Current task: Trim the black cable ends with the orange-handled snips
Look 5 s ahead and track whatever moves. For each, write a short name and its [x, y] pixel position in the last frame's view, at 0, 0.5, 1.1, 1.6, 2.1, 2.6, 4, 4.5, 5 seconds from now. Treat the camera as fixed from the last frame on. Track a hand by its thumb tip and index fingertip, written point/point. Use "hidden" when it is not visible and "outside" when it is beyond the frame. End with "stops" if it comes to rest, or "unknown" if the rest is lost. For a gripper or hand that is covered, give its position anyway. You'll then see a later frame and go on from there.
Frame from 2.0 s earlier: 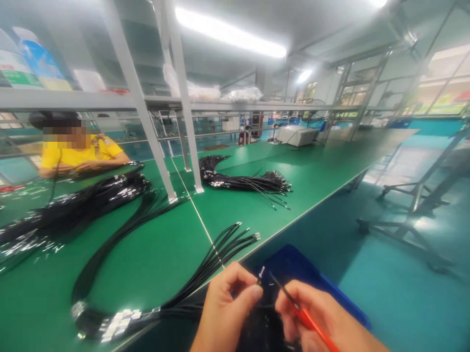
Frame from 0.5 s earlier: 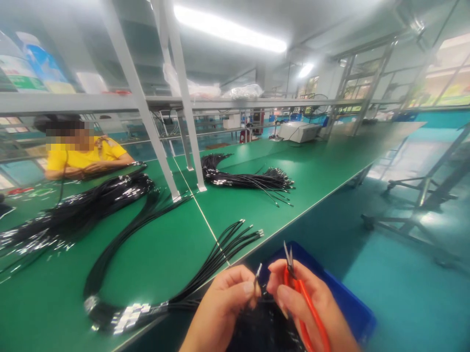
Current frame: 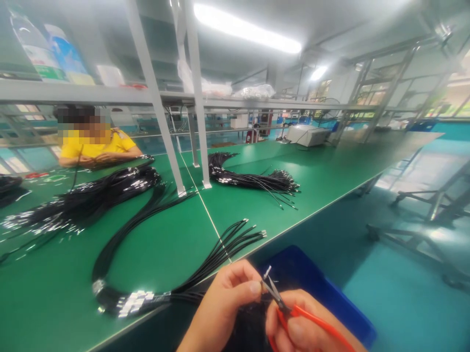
orange-handled snips: [292, 317] [293, 310] [299, 295] [296, 295] [307, 294] [307, 296] [346, 297] [318, 301] [314, 300]
black cable: hidden hidden hidden hidden hidden hidden [243, 259] [277, 274] [279, 286]
left hand: [265, 283]/[258, 290] [266, 284]/[259, 290] [265, 285]/[260, 297] [266, 289]/[263, 299] [271, 287]/[260, 295] [269, 287]/[261, 294] [235, 261]/[240, 259] [273, 281]/[273, 283] [274, 294]/[274, 303]
right hand: [286, 321]/[273, 336] [277, 316]/[269, 328] [272, 284]/[275, 275] [265, 283]/[272, 269] [280, 279]/[279, 271] [278, 283]/[285, 274] [318, 264]/[321, 260] [291, 274]/[299, 263] [288, 271]/[297, 265]

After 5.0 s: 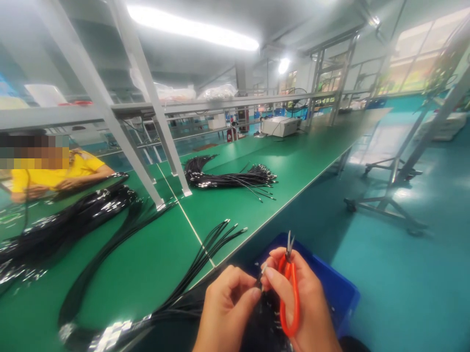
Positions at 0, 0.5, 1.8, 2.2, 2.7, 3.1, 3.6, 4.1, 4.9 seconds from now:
orange-handled snips: [289, 285] [279, 288] [279, 283] [282, 283] [279, 282] [276, 275] [273, 287] [273, 291] [278, 290]
black cable: [260, 280] [252, 279] [248, 275] [248, 273] [248, 272] [247, 274] [246, 277] [249, 275] [251, 275]
left hand: [257, 288]/[258, 297] [252, 282]/[250, 289] [248, 268]/[247, 270] [241, 267]/[242, 269] [243, 274]/[248, 273] [250, 281]/[250, 291] [247, 279]/[244, 289] [248, 270]/[253, 280] [233, 270]/[238, 274]
right hand: [264, 263]/[273, 256] [258, 271]/[259, 265] [253, 266]/[259, 260] [254, 266]/[261, 261] [255, 262]/[261, 259] [250, 260]/[257, 250] [250, 268]/[258, 259] [246, 269]/[257, 266] [250, 269]/[259, 266]

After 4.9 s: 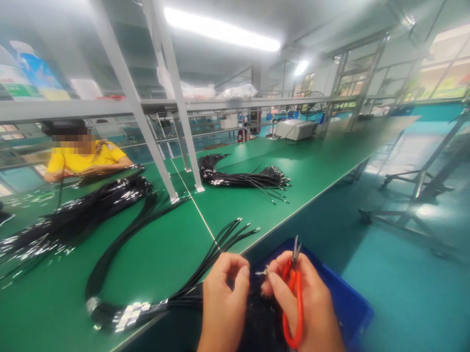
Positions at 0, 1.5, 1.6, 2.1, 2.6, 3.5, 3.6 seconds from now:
orange-handled snips: [294, 292] [270, 306] [269, 306] [273, 305] [276, 304] [281, 302] hidden
black cable: [266, 274] [250, 272] [252, 272] [253, 270] [253, 269] [259, 267] [259, 268]
left hand: [247, 268]/[251, 271] [251, 272]/[252, 277] [252, 272]/[254, 278] [254, 271]/[257, 276] [254, 270]/[255, 276] [257, 269]/[262, 271] [258, 270]/[262, 271]
right hand: [265, 268]/[274, 266] [250, 310]/[247, 303] [247, 309]/[244, 302] [249, 304]/[253, 310] unknown

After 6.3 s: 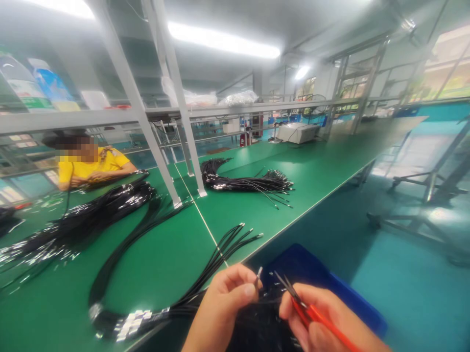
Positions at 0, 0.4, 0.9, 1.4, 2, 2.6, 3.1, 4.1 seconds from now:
orange-handled snips: hidden [328, 300] [364, 298] [362, 300] [303, 285] [303, 296] [297, 300] [300, 290]
black cable: [257, 281] [279, 293] [244, 304] hidden hidden hidden hidden hidden
black cable: hidden hidden hidden [245, 282] [276, 277] [273, 287] [276, 284] [272, 281]
left hand: [260, 286]/[256, 288] [274, 295]/[281, 302] [294, 323]/[304, 334] [280, 257]/[276, 251] [275, 295]/[278, 294] [274, 293]/[265, 301] [275, 285]/[273, 289] [263, 272]/[268, 271]

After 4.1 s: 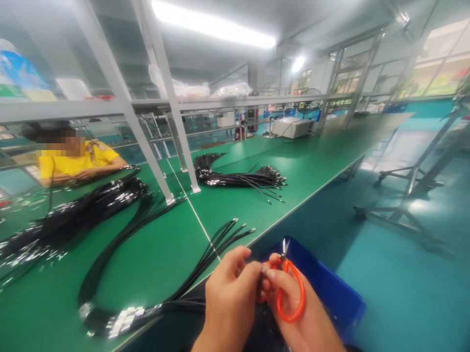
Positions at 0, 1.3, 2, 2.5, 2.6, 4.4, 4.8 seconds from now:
orange-handled snips: [289, 282] [278, 284] [272, 288] [281, 281] [279, 279] [263, 306] [263, 306]
black cable: [262, 274] [252, 272] [254, 272] [251, 271] [253, 272] [243, 268] [248, 269]
left hand: [254, 266]/[259, 265] [256, 276]/[250, 286] [257, 277]/[253, 286] [255, 273]/[249, 281] [255, 274]/[250, 283] [247, 268]/[242, 272] [249, 270]/[247, 272]
right hand: [268, 267]/[270, 259] [256, 266]/[261, 256] [260, 267]/[260, 264] [263, 263]/[266, 256] [260, 261]/[264, 254] [238, 302]/[245, 314] [235, 303]/[244, 307]

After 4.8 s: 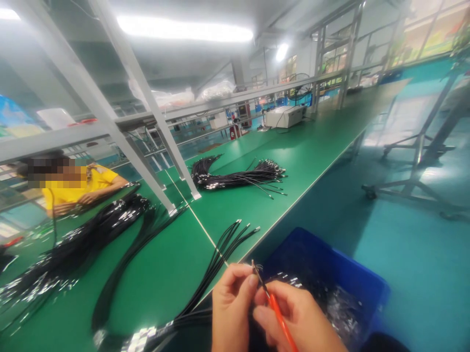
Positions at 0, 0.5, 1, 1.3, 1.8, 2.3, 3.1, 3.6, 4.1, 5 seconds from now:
orange-handled snips: [276, 309] [283, 304] [285, 315] [282, 310] [284, 306] [291, 281] [287, 283] [281, 277] [292, 286] hidden
black cable: [256, 272] [255, 271] [254, 272] [257, 274] [260, 271] [266, 276] [259, 279] [262, 283] [258, 278] [250, 282]
left hand: [258, 273]/[256, 275] [258, 271]/[256, 274] [254, 272]/[257, 274] [255, 275]/[259, 277] [257, 272]/[261, 274] [263, 279]/[266, 282] [263, 285]/[262, 294] [265, 287]/[261, 293] [262, 280]/[261, 289] [251, 279]/[254, 282]
right hand: [246, 310]/[257, 313] [256, 307]/[267, 309] [261, 322]/[268, 326] [254, 317]/[266, 318] [261, 312]/[271, 319] [271, 266]/[272, 255] [261, 269]/[264, 255] [260, 273]/[259, 257] [274, 268]/[272, 256] unknown

